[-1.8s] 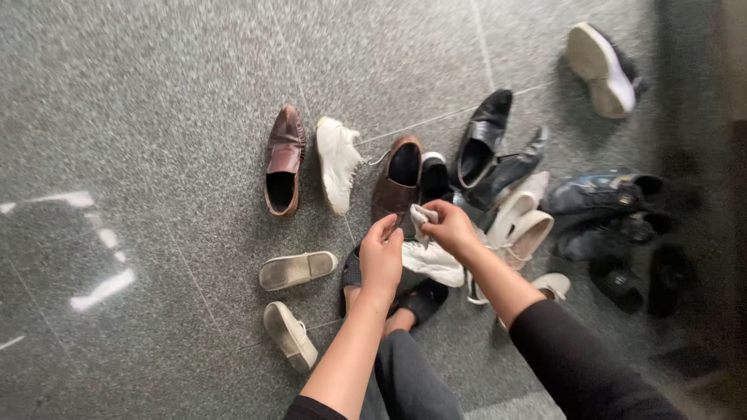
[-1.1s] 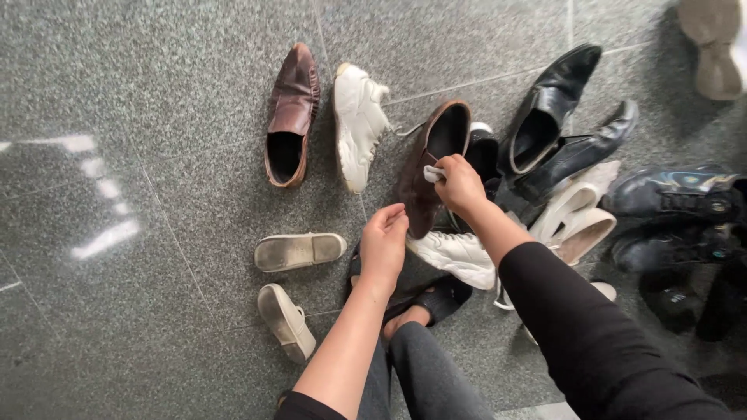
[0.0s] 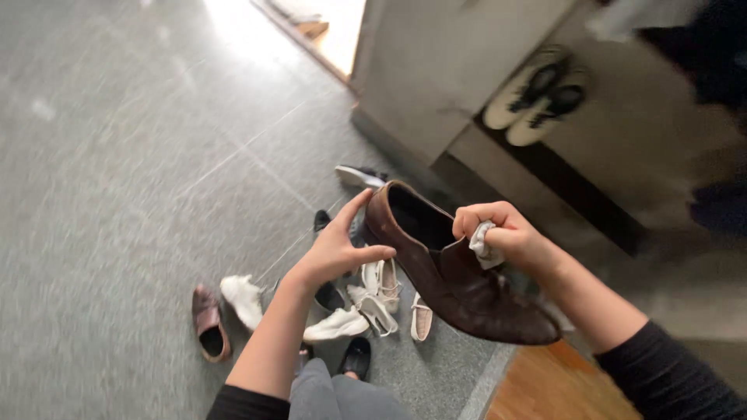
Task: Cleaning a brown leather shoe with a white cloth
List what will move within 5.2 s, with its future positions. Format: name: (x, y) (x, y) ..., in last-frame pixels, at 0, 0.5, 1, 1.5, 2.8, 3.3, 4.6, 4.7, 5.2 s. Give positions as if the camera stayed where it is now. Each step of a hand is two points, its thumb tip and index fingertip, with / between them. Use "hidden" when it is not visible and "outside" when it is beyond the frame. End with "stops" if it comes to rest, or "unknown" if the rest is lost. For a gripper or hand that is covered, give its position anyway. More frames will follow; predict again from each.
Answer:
brown leather shoe: (455, 274) (600, 278) outside outside (655, 348) (650, 342) (616, 319) (623, 322) (626, 314)
white cloth: (484, 244) (595, 227) (737, 245) outside (583, 350) (605, 349) (615, 354) (668, 382) (664, 385)
left hand: (391, 255)/(367, 188) (500, 284)/(495, 236) (604, 308)/(594, 280) (680, 394)/(671, 364) (556, 370)/(577, 352) (551, 372)/(574, 356) (545, 342)/(562, 335) (546, 343)/(564, 333) (546, 335)/(564, 324)
right hand: (482, 240)/(484, 243) (602, 231)/(590, 226) (742, 248)/(730, 230) outside (586, 377)/(595, 347) (612, 379)/(624, 353) (599, 368)/(617, 346) (648, 390)/(670, 372) (640, 388)/(668, 377)

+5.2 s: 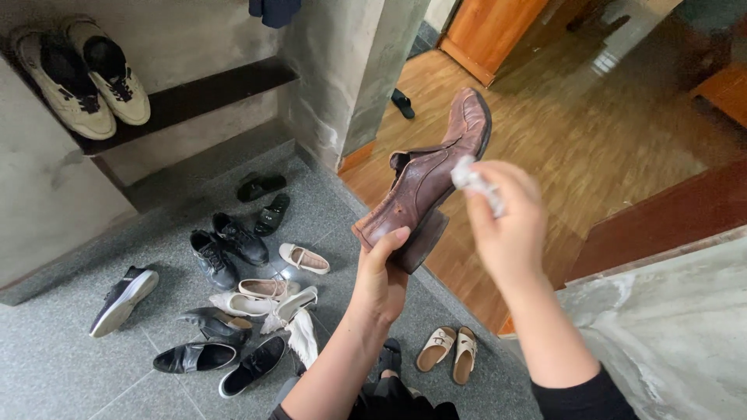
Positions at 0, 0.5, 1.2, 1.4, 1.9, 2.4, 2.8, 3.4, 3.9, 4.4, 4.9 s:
brown leather shoe: (427, 182) (424, 182) (412, 186) (410, 182) (415, 185) (467, 181) (599, 194) outside outside outside outside
white cloth: (472, 180) (444, 205) (429, 214) (415, 230) (427, 216) (490, 209) (608, 211) outside outside outside outside
left hand: (402, 231)/(396, 205) (399, 234)/(394, 209) (390, 235)/(387, 213) (387, 231)/(386, 214) (394, 230)/(387, 213) (455, 226)/(442, 198) (574, 222)/(550, 194) outside/(723, 225) outside/(740, 235) outside (718, 214)/(690, 171)
right hand: (467, 195)/(468, 173) (443, 219)/(440, 200) (433, 226)/(426, 208) (426, 239)/(415, 219) (435, 224)/(426, 206) (494, 219)/(491, 200) (602, 222)/(615, 197) outside outside outside (744, 209)/outside

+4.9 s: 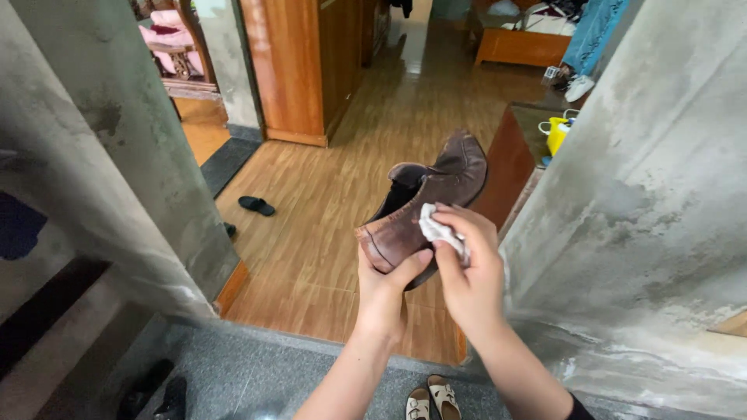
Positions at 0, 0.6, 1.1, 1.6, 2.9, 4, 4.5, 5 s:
brown leather shoe: (427, 201) (378, 198) (373, 204) (390, 202) (380, 220) (367, 262) (364, 262) (349, 260)
white cloth: (439, 229) (360, 279) (369, 284) (407, 245) (423, 214) (411, 244) (412, 251) (411, 250)
left hand: (427, 256)/(395, 222) (336, 239)/(367, 224) (326, 245)/(355, 228) (328, 253)/(353, 236) (365, 252)/(346, 226) (343, 236)/(346, 234) (339, 240)/(342, 234) (309, 241)/(326, 233)
right hand: (440, 241)/(440, 218) (381, 280)/(364, 270) (389, 289)/(366, 273) (414, 255)/(398, 239) (399, 248)/(422, 186) (413, 271)/(397, 237) (413, 264)/(405, 239) (424, 263)/(404, 244)

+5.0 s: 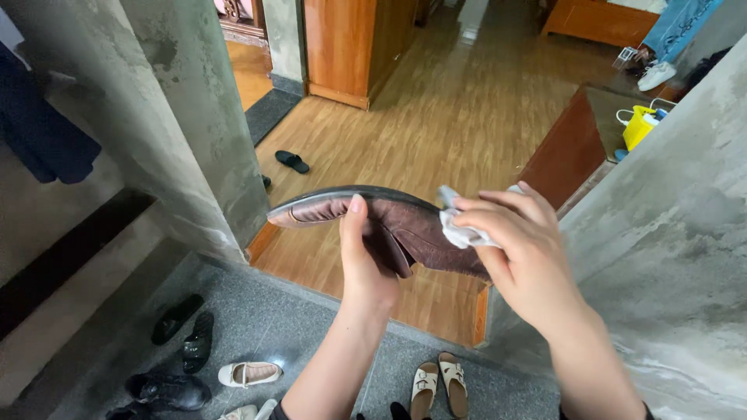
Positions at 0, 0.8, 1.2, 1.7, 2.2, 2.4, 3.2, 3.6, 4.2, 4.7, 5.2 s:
brown leather shoe: (391, 229) (402, 221) (407, 223) (407, 221) (409, 212) (414, 219) (411, 216) (419, 223) (421, 227) (416, 220) (407, 219)
white cloth: (462, 229) (440, 211) (434, 199) (429, 200) (448, 193) (449, 191) (443, 200) (431, 189) (430, 183) (428, 185) (429, 198)
left hand: (354, 203)/(370, 197) (394, 193)/(372, 183) (406, 195)/(380, 185) (398, 194)/(376, 184) (429, 213)/(395, 179) (458, 235)/(399, 175) (448, 235)/(389, 172) (453, 246)/(387, 178) (459, 256)/(395, 181) (453, 245)/(383, 177) (439, 233)/(374, 177)
right hand: (474, 244)/(457, 221) (448, 219)/(435, 199) (445, 207)/(433, 183) (440, 210)/(429, 187) (447, 203)/(442, 181) (450, 195)/(446, 173) (454, 211)/(443, 188) (449, 203)/(433, 175) (443, 195)/(429, 169) (439, 197)/(429, 170) (435, 211)/(428, 185)

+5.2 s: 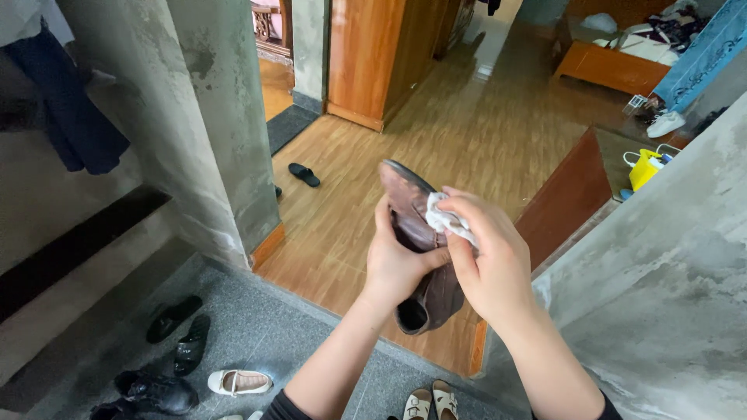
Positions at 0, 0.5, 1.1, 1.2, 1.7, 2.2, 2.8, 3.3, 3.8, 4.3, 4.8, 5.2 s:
brown leather shoe: (420, 237) (421, 242) (419, 240) (420, 244) (405, 249) (408, 251) (409, 245) (409, 243) (408, 248) (421, 257) stops
white cloth: (446, 218) (436, 210) (471, 214) (474, 213) (442, 239) (436, 245) (430, 267) (427, 279) (439, 263) (434, 236) (424, 241) (443, 227)
left hand: (450, 253)/(390, 194) (455, 250)/(397, 194) (413, 208)/(399, 198) (405, 203)/(398, 201) (374, 199)/(380, 200) (381, 203)/(384, 206) (380, 200)/(383, 201) (382, 203)/(378, 206) (380, 205)/(378, 204) (393, 210)/(396, 202) (382, 212)/(396, 204) (376, 211)/(396, 201)
right hand: (451, 231)/(446, 205) (444, 226)/(435, 198) (465, 220)/(471, 200) (466, 218)/(472, 199) (449, 245)/(450, 224) (434, 255)/(431, 235) (447, 276)/(433, 256) (437, 291)/(423, 274) (441, 281)/(427, 264) (437, 248)/(433, 225) (432, 252)/(424, 230) (448, 234)/(448, 211)

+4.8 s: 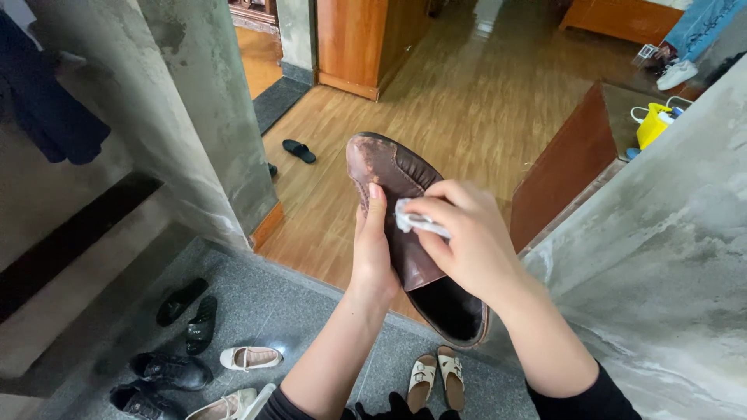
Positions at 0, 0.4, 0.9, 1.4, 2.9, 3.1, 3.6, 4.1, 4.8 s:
brown leather shoe: (413, 239) (413, 239) (415, 238) (418, 240) (428, 245) (427, 245) (434, 246) (461, 254) (480, 254)
white cloth: (414, 217) (434, 202) (443, 209) (444, 190) (447, 186) (448, 197) (465, 186) (497, 212) (535, 250)
left hand: (370, 189)/(386, 180) (363, 188)/(386, 176) (368, 191)/(387, 180) (372, 193)/(388, 183) (393, 198)/(407, 187) (390, 196)/(406, 186) (394, 195)/(413, 187) (421, 199)/(439, 187) (435, 202)/(456, 193)
right hand: (423, 228)/(414, 206) (440, 208)/(438, 184) (444, 225)/(436, 202) (449, 202)/(443, 176) (453, 197)/(448, 167) (452, 215)/(441, 188) (468, 196)/(467, 168) (502, 221)/(498, 195) (543, 265)/(531, 241)

